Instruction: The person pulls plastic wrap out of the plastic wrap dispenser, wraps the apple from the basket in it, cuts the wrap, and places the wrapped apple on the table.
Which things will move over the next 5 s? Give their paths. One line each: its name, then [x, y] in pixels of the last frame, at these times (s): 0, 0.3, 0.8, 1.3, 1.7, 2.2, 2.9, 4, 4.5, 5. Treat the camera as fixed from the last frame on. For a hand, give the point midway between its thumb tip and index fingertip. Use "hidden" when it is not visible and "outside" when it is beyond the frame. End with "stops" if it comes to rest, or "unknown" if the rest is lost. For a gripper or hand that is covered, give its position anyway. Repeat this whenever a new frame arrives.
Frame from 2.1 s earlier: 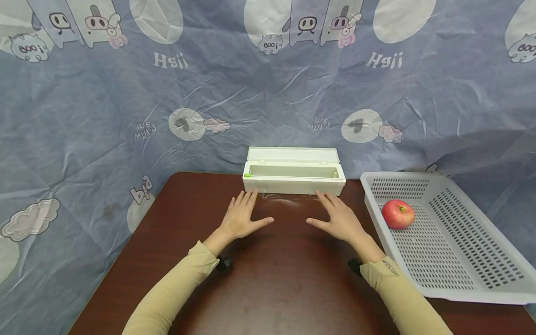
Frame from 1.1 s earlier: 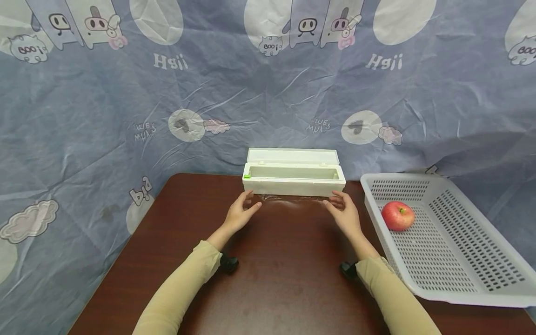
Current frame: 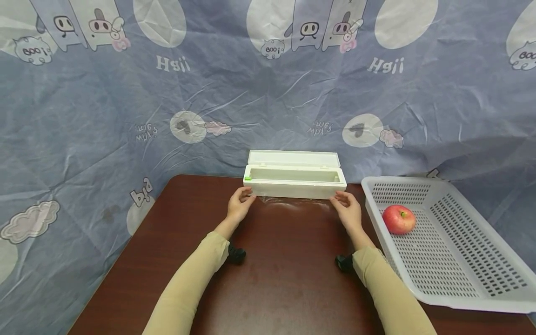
right hand: [340, 195] [340, 195] [341, 195] [341, 193] [339, 192] [339, 192] [340, 192] [347, 190] [350, 192] [351, 192]

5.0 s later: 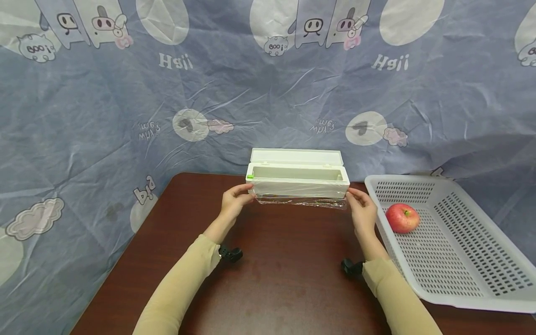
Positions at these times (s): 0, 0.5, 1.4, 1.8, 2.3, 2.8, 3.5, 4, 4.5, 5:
clear plastic wrap sheet: [300, 194] [299, 194] [300, 196] [300, 197] [300, 199] [300, 203] [300, 207] [299, 212] [298, 217] [298, 219]
left hand: [259, 190] [258, 192] [254, 196] [253, 199] [249, 201] [247, 206] [245, 213] [245, 221] [249, 228] [251, 233]
right hand: [355, 191] [357, 193] [361, 197] [362, 200] [364, 203] [367, 209] [367, 217] [365, 226] [363, 234] [359, 238]

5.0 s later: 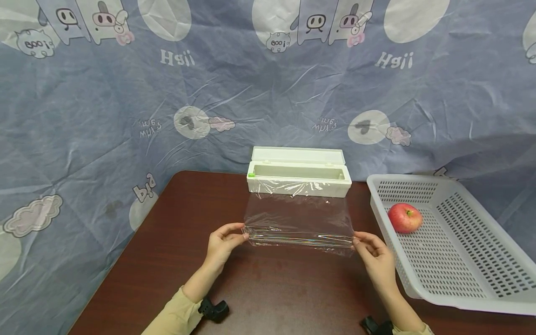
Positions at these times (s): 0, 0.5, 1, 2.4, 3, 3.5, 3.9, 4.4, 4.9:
left hand: [251, 232] [254, 235] [253, 240] stops
right hand: [361, 238] [359, 242] [354, 246] [350, 251] [352, 249] [354, 248] [354, 245] [353, 229] [352, 213]

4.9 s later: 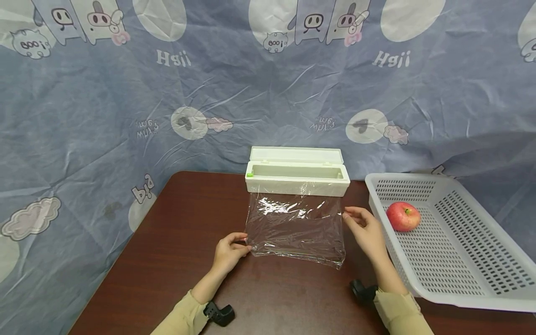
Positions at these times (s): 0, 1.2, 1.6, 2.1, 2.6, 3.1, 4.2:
right hand: [351, 212] [370, 178] [387, 173] [401, 172] [419, 174] [421, 177] [419, 184]

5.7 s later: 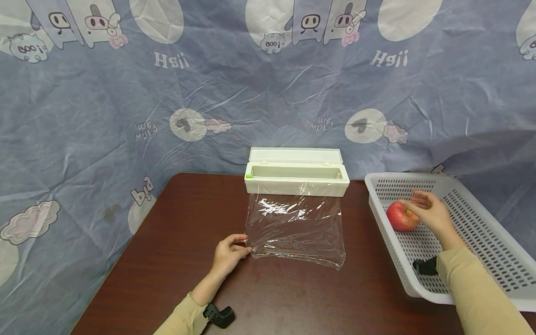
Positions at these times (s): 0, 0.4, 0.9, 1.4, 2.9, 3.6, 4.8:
right hand: [416, 197] [414, 200] [412, 204] [411, 206] [410, 209] [411, 208] [413, 204]

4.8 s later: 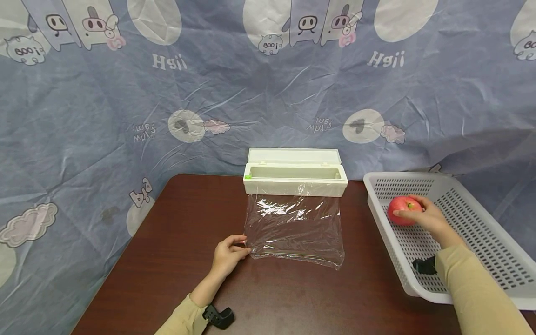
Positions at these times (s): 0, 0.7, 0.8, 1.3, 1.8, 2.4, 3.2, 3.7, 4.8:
red apple: [405, 211] [405, 207] [405, 205] [405, 200] [405, 194] [398, 184] [373, 175] [353, 176] [322, 187]
right hand: [411, 203] [412, 198] [411, 196] [411, 190] [410, 185] [402, 175] [376, 167] [356, 168] [323, 181]

